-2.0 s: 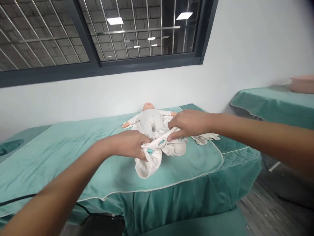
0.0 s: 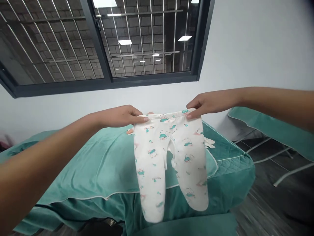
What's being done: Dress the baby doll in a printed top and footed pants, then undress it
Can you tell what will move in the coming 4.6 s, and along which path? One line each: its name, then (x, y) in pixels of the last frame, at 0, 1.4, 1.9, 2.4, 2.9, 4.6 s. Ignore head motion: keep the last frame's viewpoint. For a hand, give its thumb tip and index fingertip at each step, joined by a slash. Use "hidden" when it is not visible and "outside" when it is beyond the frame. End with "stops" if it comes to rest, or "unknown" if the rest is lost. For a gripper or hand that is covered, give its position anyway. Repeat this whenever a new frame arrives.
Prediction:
printed footed baby pants: (170, 154) (144, 152) (141, 156) (141, 156) (141, 156) (168, 115)
baby doll with white body: (130, 131) (130, 131) (145, 117) (133, 118) (115, 128) (127, 123)
white printed baby top: (164, 129) (164, 129) (164, 129) (164, 129) (164, 129) (167, 122)
left hand: (145, 119)/(137, 121) (146, 139)/(143, 139) (156, 131)/(156, 134) (135, 120)/(137, 123) (111, 129)/(113, 133) (160, 118)/(158, 112)
right hand: (185, 120)/(200, 115) (152, 123)/(153, 120) (153, 117)/(158, 115) (136, 113)/(140, 115) (117, 121)/(121, 121) (163, 125)/(160, 123)

